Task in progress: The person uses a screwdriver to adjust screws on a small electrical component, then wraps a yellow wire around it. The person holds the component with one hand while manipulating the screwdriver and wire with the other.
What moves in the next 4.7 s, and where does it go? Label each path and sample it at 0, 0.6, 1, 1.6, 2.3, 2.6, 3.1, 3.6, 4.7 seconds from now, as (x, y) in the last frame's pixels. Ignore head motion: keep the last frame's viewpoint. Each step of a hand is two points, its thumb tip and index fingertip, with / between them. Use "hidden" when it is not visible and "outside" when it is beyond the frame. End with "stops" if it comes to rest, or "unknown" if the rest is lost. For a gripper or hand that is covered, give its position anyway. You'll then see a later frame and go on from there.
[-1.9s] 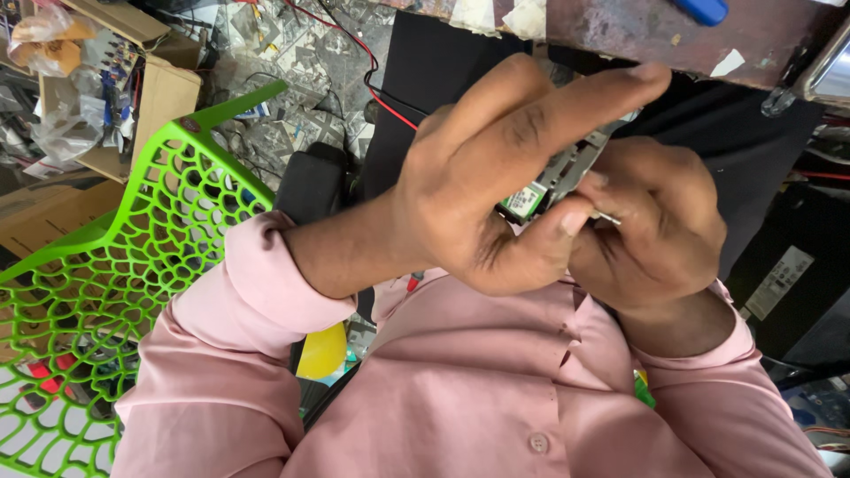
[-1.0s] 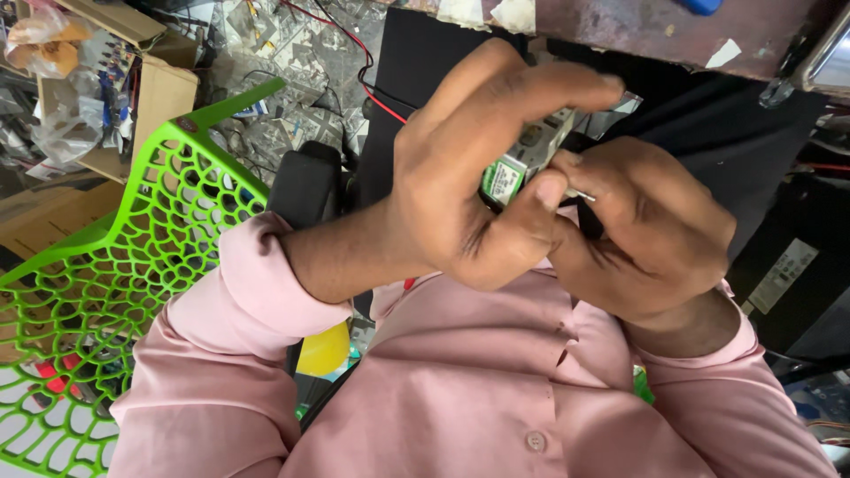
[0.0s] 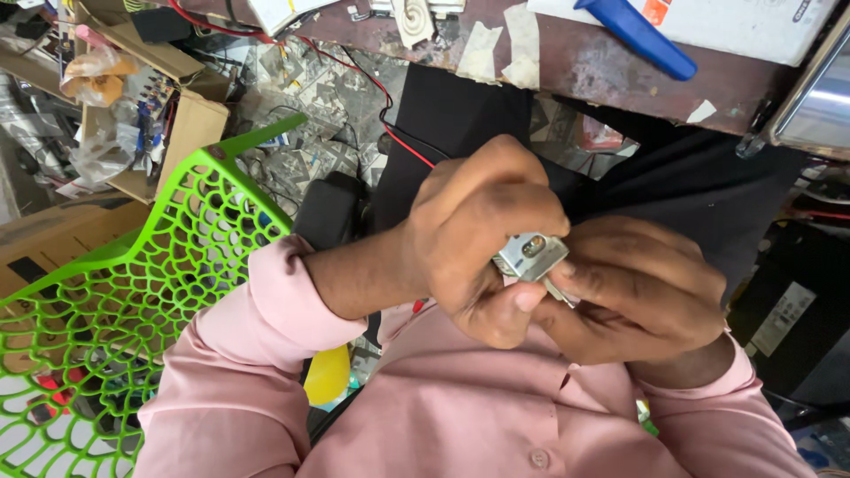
small metal motor component with cream plastic shaft: (529, 258) (549, 207) (500, 125) (487, 97) (529, 149) (551, 170) (553, 162) (554, 162) (540, 153)
yellow-handled screwdriver: hidden hidden hidden hidden (642, 202) (679, 172) (659, 141) (649, 129) (633, 125)
left hand: (541, 278)/(559, 203) (527, 172)/(574, 150) (446, 67)/(520, 88) (445, 55)/(499, 78) (479, 84)/(543, 91) (511, 105)/(565, 115) (510, 102)/(565, 112) (515, 102)/(557, 108) (506, 89)/(559, 106)
right hand: (531, 284)/(564, 257) (517, 288)/(571, 198) (694, 41)/outside (674, 112)/(715, 65) (576, 204)/(607, 137) (608, 172)/(617, 143) (597, 143)/(596, 131) (596, 139)/(592, 136) (587, 129)/(577, 123)

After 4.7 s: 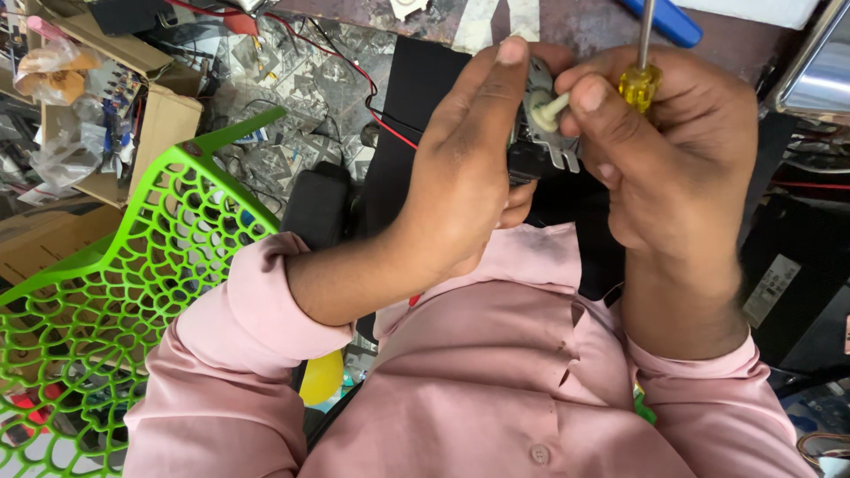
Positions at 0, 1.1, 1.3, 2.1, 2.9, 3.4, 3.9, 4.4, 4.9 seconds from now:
small metal motor component with cream plastic shaft: (539, 119) (539, 114) (526, 100) (519, 89) (524, 97) (537, 120) (537, 157) (523, 120) (557, 134)
yellow-handled screwdriver: (639, 82) (648, 56) (697, 102) (611, 181) (583, 157) (584, 167) (627, 180) (673, 194) (670, 207)
left hand: (501, 48)/(558, 68) (500, 47)/(545, 70) (479, 37)/(524, 62) (471, 54)/(505, 50) (493, 57)/(516, 114) (498, 46)/(542, 64) (508, 94)/(554, 99) (501, 48)/(583, 60) (524, 64)/(580, 81)
right hand: (590, 89)/(578, 84) (626, 59)/(596, 57) (742, 90)/(693, 52) (596, 176)/(610, 146) (582, 178)/(585, 133) (574, 162)/(593, 141) (580, 194)/(592, 175) (639, 204)/(655, 163) (578, 170)/(618, 133)

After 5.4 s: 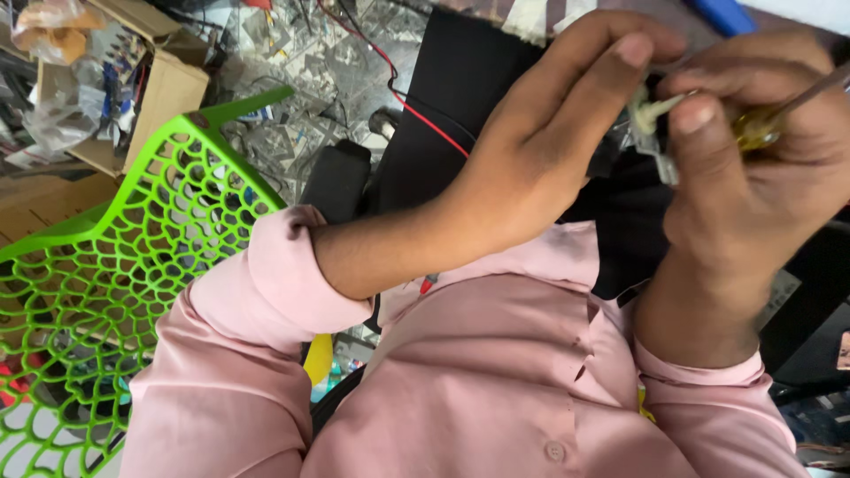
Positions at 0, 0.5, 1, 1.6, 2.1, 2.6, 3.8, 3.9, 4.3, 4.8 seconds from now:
small metal motor component with cream plastic shaft: (640, 122) (636, 116) (626, 118) (620, 113) (612, 83) (615, 102) stops
yellow-handled screwdriver: (761, 126) (757, 91) (753, 99) (744, 110) (748, 111) (744, 136) (766, 131) (760, 117) (754, 189) (748, 153)
left hand: (630, 51)/(661, 78) (623, 52)/(653, 74) (621, 51)/(656, 78) (614, 62)/(629, 100) (643, 110)/(644, 79) (642, 172)/(670, 49) (615, 96)/(678, 79) (614, 96)/(674, 79) (630, 97)/(677, 79) (637, 124)/(672, 73)
right hand: (695, 96)/(699, 82) (705, 91)/(689, 101) (703, 85)/(690, 104) (686, 84)/(673, 95) (696, 80)/(683, 99) (695, 106)/(703, 104) (802, 131)/(767, 74) (770, 137)/(756, 97) (716, 175)/(751, 152) (701, 140)/(728, 156)

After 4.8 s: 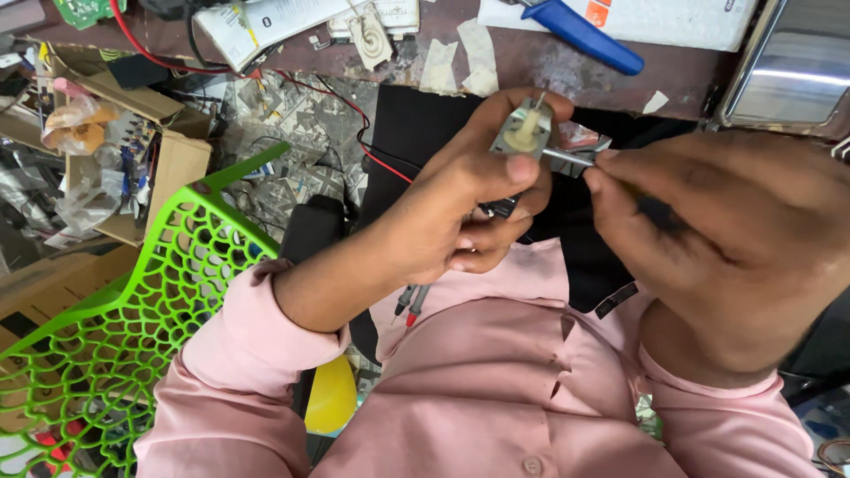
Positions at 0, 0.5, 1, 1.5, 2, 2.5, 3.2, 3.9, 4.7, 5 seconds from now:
small metal motor component with cream plastic shaft: (521, 142) (519, 140) (514, 233) (525, 311) (525, 320) (537, 328) (539, 339) (522, 270) (526, 308) (522, 277)
yellow-handled screwdriver: (624, 179) (578, 156) (569, 232) (587, 289) (594, 283) hidden hidden hidden hidden (632, 261)
left hand: (527, 165)/(568, 110) (531, 177)/(559, 108) (526, 315)/(536, 163) (549, 357)/(560, 246) (549, 349)/(578, 255) (553, 344)/(596, 278) (557, 341)/(606, 298) (548, 326)/(598, 310) (549, 324)/(581, 253) (546, 309)/(560, 221)
right hand: (587, 171)/(606, 185) (593, 161)/(618, 163) (595, 236)/(603, 225) (593, 276)/(601, 278) (599, 270)/(608, 265) (578, 268)/(608, 256) (589, 281)/(624, 265) (581, 270)/(614, 258) (569, 261)/(597, 244) (592, 241)/(621, 237)

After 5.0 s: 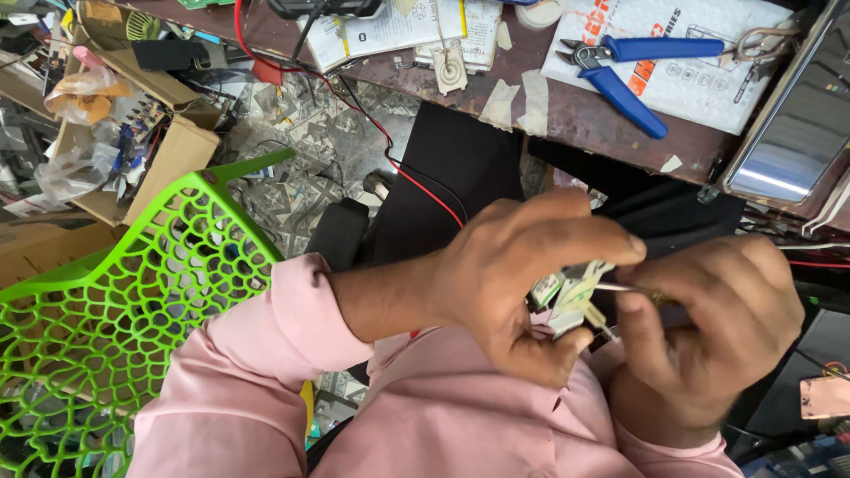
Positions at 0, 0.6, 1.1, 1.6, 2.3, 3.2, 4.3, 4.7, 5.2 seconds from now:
small metal motor component with cream plastic shaft: (567, 292) (570, 282) (566, 281) (569, 288) (524, 136) (545, 149) (546, 148) (553, 156) (571, 226)
yellow-handled screwdriver: (651, 295) (617, 356) (597, 357) (590, 366) (604, 212) (598, 220) (620, 216) (649, 219) (642, 256)
left hand: (579, 326)/(617, 245) (591, 312)/(617, 230) (584, 309)/(617, 232) (592, 317)/(620, 236) (528, 147)/(562, 99) (554, 180)/(568, 112) (518, 135)/(575, 106) (547, 178)/(584, 131) (606, 321)/(591, 156)
right hand: (618, 273)/(642, 274) (575, 296)/(615, 286) (579, 273)/(612, 271) (573, 286)/(611, 288) (653, 196)/(623, 154) (618, 235)/(584, 156) (619, 230)/(633, 178) (622, 225)/(638, 186) (600, 282)/(632, 227)

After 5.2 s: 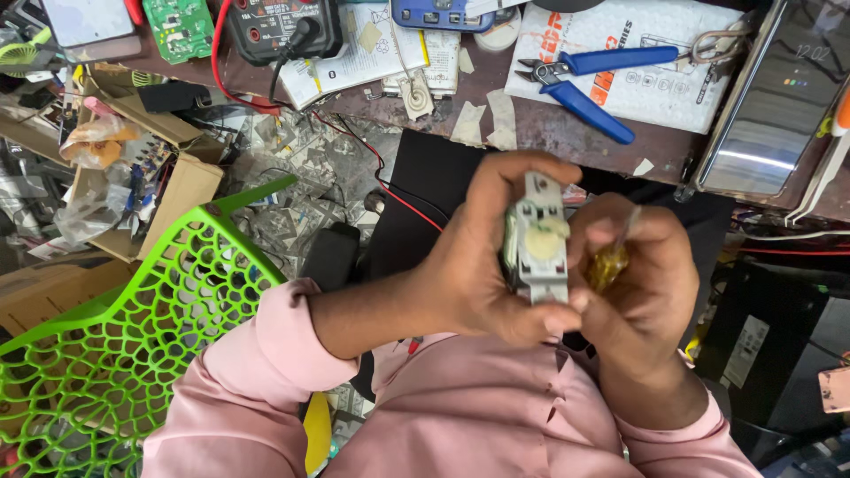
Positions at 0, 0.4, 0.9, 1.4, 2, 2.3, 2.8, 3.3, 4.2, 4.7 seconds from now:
small metal motor component with cream plastic shaft: (538, 239) (547, 268) (498, 156) (508, 164) (508, 165) (510, 194) (538, 317) (563, 352) (533, 201) (553, 249)
yellow-handled screwdriver: (610, 262) (616, 275) (612, 230) (614, 212) (597, 202) (564, 210) (590, 309) (609, 291) (648, 255) (591, 286)
left hand: (576, 327)/(553, 171) (574, 359)/(547, 200) (483, 166)/(526, 122) (488, 158)/(534, 131) (500, 176)/(532, 138) (525, 255)/(520, 140) (564, 388)/(562, 245) (579, 386)/(602, 284) (522, 214)/(567, 167) (567, 321)/(579, 194)
right hand: (573, 289)/(599, 235) (569, 308)/(614, 252) (619, 244)/(616, 195) (582, 213)/(610, 198) (596, 207)/(604, 189) (579, 221)/(596, 212) (597, 298)/(614, 297) (602, 319)/(628, 314) (578, 290)/(641, 200) (546, 304)/(624, 258)

